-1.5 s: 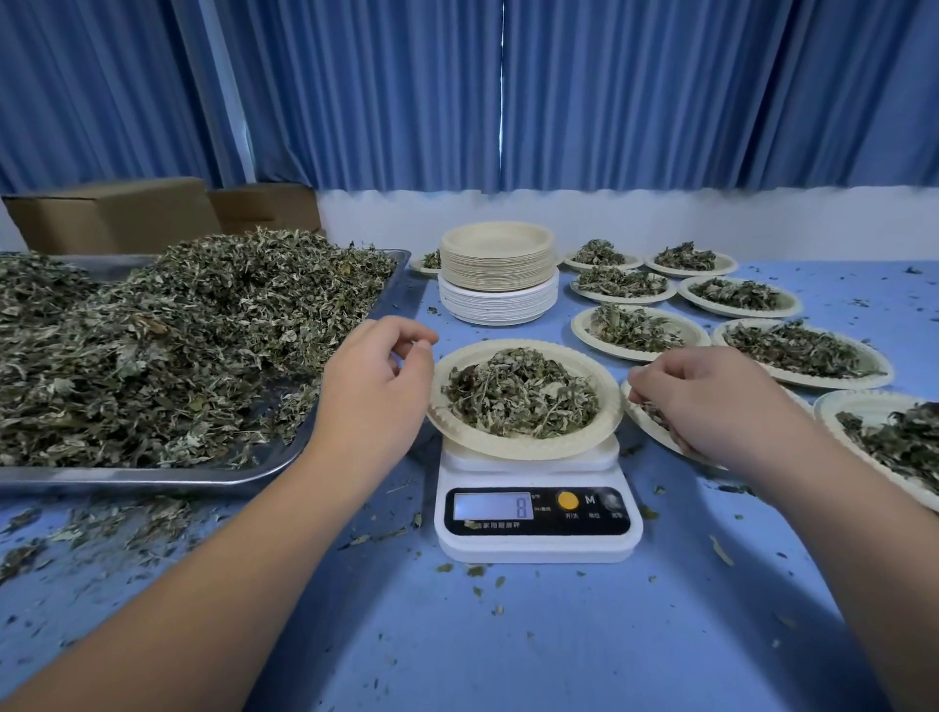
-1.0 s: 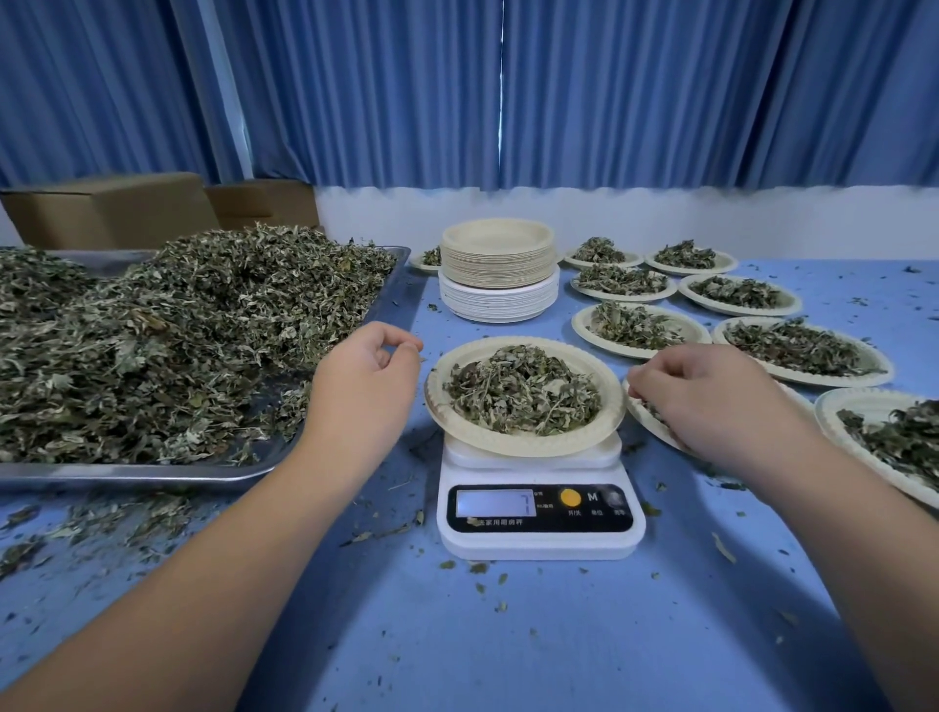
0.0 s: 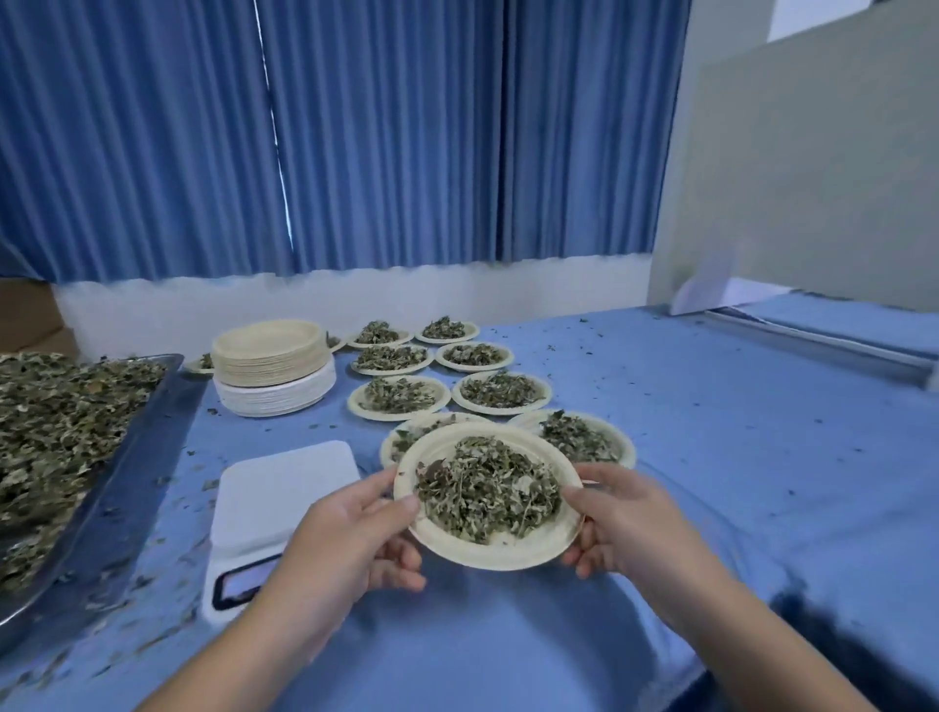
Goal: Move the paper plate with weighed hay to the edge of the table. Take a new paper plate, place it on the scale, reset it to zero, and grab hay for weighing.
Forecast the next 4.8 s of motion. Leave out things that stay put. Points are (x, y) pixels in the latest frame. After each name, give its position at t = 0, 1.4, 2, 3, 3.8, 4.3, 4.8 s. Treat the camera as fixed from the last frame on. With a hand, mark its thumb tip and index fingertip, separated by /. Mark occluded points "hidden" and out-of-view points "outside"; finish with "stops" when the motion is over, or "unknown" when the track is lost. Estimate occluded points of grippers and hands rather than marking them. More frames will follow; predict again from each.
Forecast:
paper plate with hay: (489, 493) (672, 518) (672, 518) hidden hidden hidden hidden
beige paper plate: (268, 339) (268, 339) (268, 339) (258, 340) (228, 381) (267, 475) (285, 480)
left hand: (430, 504)/(432, 471) (527, 476)/(531, 464) (191, 461)/(225, 458) (188, 464)/(211, 465) (167, 457)/(193, 447) (159, 462)/(185, 450) (128, 441)/(147, 437)
right hand: (573, 497)/(560, 478) (754, 466)/(745, 455) (356, 407)/(358, 390) (274, 347)/(263, 352) (261, 409)/(254, 414) (296, 496)/(278, 509) (303, 449)/(291, 459)

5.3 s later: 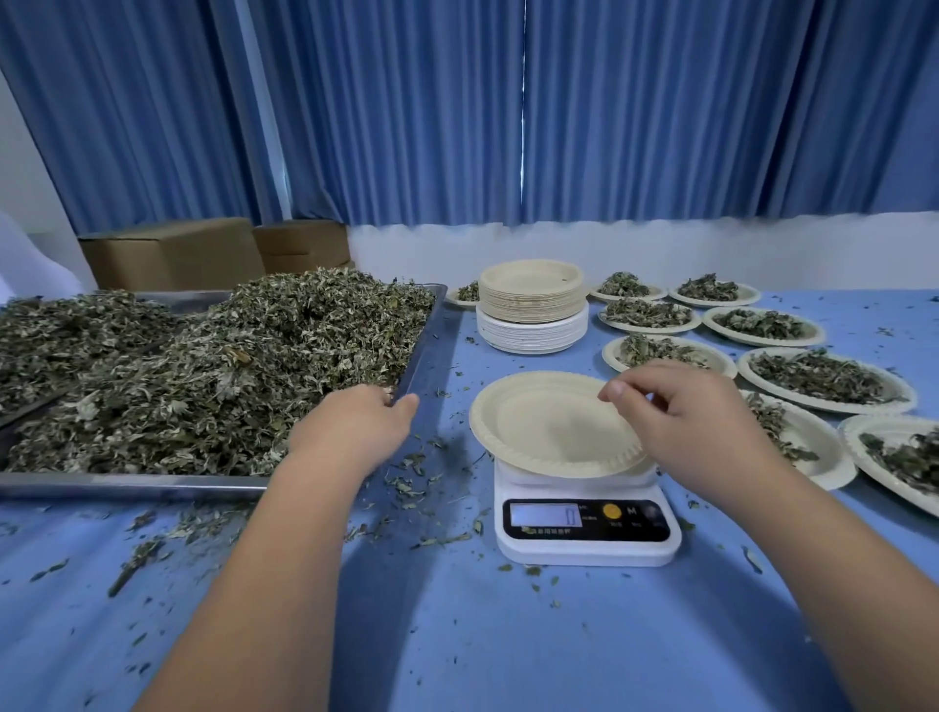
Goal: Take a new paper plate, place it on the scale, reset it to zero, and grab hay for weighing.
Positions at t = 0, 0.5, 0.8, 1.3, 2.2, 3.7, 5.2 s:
handful of hay: hidden hidden hidden hidden hidden (348, 422) (568, 425)
left hand: (408, 388)/(381, 402) (379, 372)/(349, 413) (367, 378)/(319, 410) (361, 380)/(325, 407) (420, 386)/(393, 405) (385, 420)/(345, 446) (361, 385)/(335, 364)
right hand: (611, 384)/(600, 404) (619, 381)/(606, 400) (621, 381)/(607, 401) (620, 384)/(607, 404) (622, 382)/(612, 408) (622, 384)/(608, 405) (623, 368)/(613, 399)

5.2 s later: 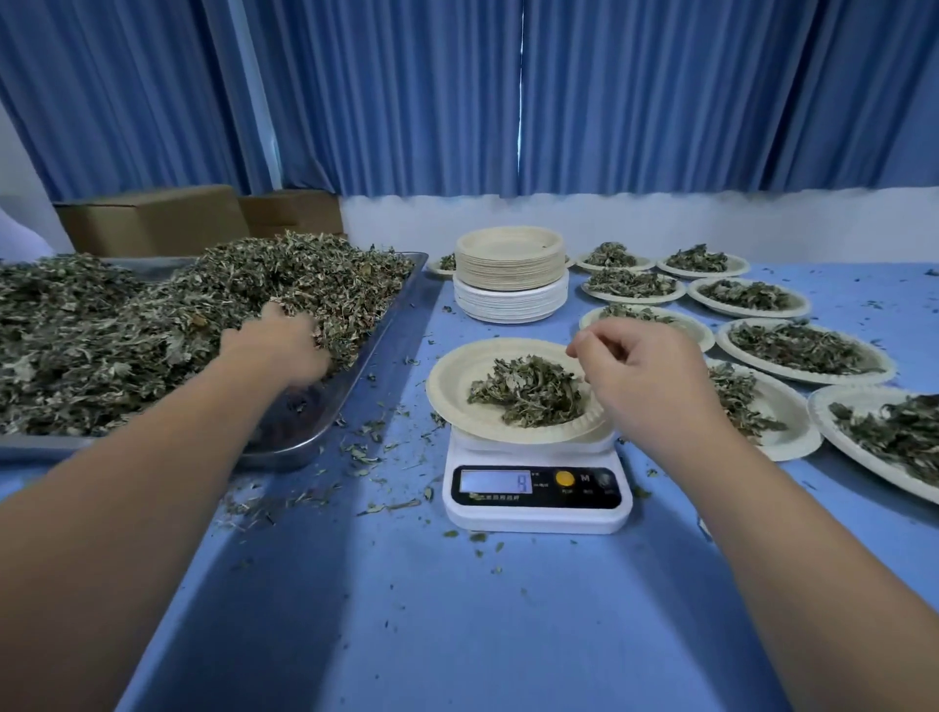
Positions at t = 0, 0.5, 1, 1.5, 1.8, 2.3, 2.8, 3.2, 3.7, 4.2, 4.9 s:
handful of hay: hidden hidden hidden hidden hidden hidden hidden (308, 378) (288, 305) (518, 342) (501, 367)
left hand: (325, 351)/(299, 330) (328, 367)/(314, 379) (341, 374)/(318, 370) (348, 351)/(348, 386) (324, 345)/(319, 385) (372, 403)/(319, 440) (364, 392)/(312, 432) (337, 369)/(301, 408) (340, 275)/(331, 330) (527, 240)/(548, 294) (389, 326)/(397, 340)
right hand: (583, 332)/(573, 364) (581, 336)/(577, 371) (581, 336)/(581, 370) (582, 341)/(578, 375) (578, 343)/(560, 369) (577, 348)/(559, 374) (579, 345)/(562, 371) (581, 344)/(563, 371) (592, 335)/(580, 367) (603, 330)/(599, 366) (595, 336)/(588, 370)

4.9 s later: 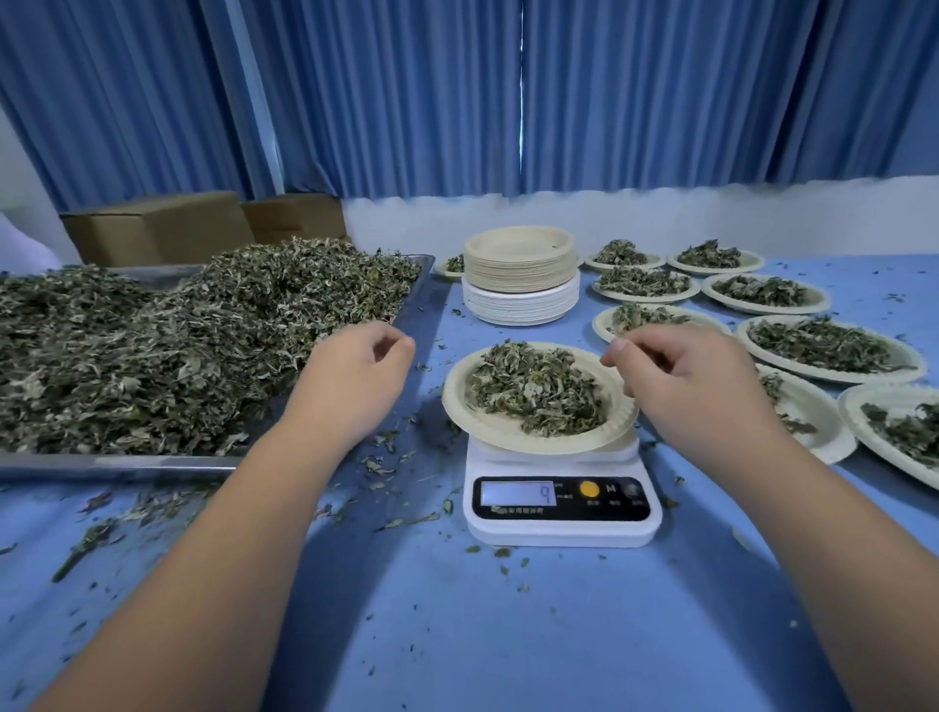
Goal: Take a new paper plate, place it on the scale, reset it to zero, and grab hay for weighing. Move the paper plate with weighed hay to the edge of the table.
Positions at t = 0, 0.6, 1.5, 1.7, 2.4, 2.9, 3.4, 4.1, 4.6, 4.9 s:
beige paper plate: (540, 396) (540, 396) (595, 383) (669, 415) outside outside outside outside hidden hidden
handful of hay: (550, 402) (550, 402) (605, 388) (711, 421) hidden hidden hidden hidden hidden hidden
handful of hay: (518, 374) (518, 374) (569, 349) (664, 376) hidden hidden hidden hidden hidden hidden
left hand: (401, 333)/(408, 348) (426, 339)/(435, 341) (486, 377)/(519, 379) (555, 406)/(607, 391) unknown
right hand: (616, 341)/(609, 376) (663, 336)/(653, 351) (726, 382)/(705, 371) (864, 428)/(849, 407) unknown

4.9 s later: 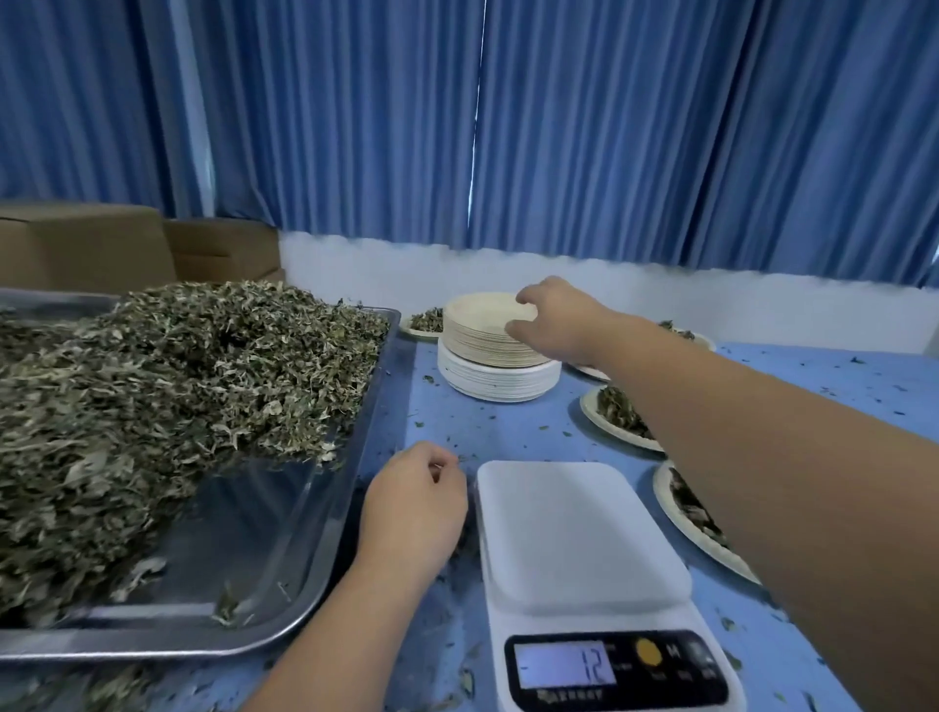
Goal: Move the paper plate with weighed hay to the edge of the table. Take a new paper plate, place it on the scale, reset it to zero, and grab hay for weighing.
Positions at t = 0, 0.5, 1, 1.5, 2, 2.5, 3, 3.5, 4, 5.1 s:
beige paper plate: (496, 313) (496, 310) (493, 309) (571, 480) (579, 512) stops
left hand: (447, 460)/(462, 460) (448, 463)/(463, 461) (448, 464)/(464, 458) (422, 444)/(442, 461) (422, 424)/(436, 459) (432, 439)/(442, 442) (439, 436)/(452, 446) (350, 417)/(355, 403) (158, 512)/(152, 457) (271, 512)/(323, 493)
right hand: (502, 323)/(516, 295) (516, 326)/(507, 327) (523, 336)/(509, 337) (630, 537)/(600, 544) (668, 511)/(652, 527) (693, 483)/(680, 475) (700, 488)/(686, 495) (704, 489)/(696, 510) (705, 470)/(692, 491) (699, 474)/(682, 496)

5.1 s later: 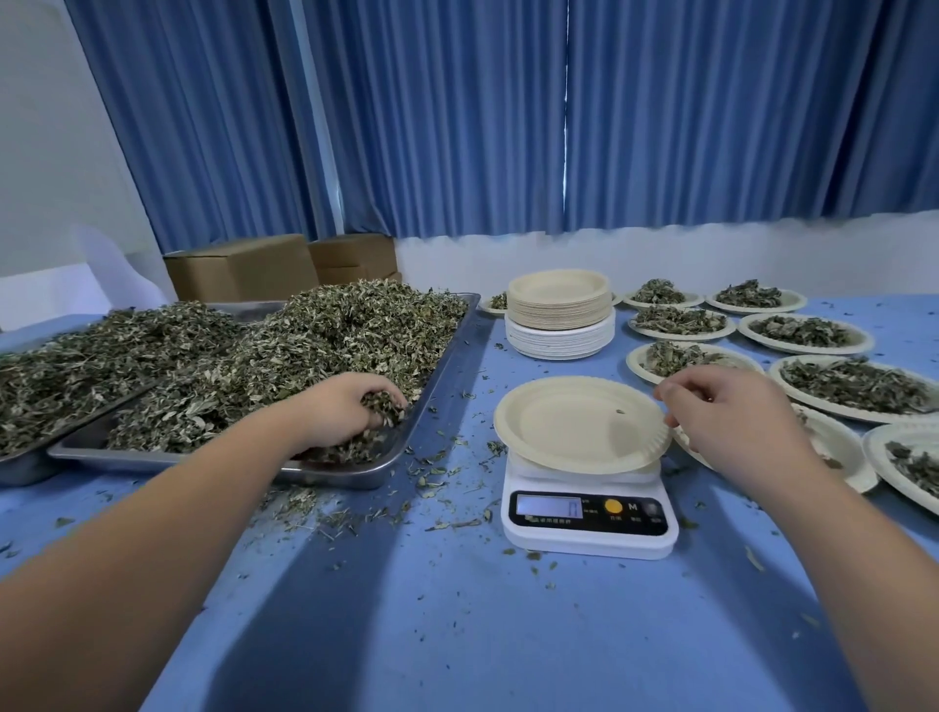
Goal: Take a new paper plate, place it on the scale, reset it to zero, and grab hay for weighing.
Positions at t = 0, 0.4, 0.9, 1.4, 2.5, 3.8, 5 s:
handful of hay: (376, 417) (451, 364) (599, 421) (588, 420) stops
handful of hay: hidden hidden hidden hidden hidden (376, 415) (555, 410)
left hand: (376, 423)/(406, 411) (459, 360)/(484, 334) (612, 400)/(613, 336) (493, 359)/(487, 336) (382, 357)/(386, 392) (394, 398)/(369, 442) (451, 346)/(449, 356)
right hand: (669, 390)/(648, 404) (671, 387)/(651, 403) (668, 387)/(652, 404) (665, 384)/(652, 403) (659, 392)/(644, 406) (645, 394)/(634, 415) (650, 386)/(638, 406)

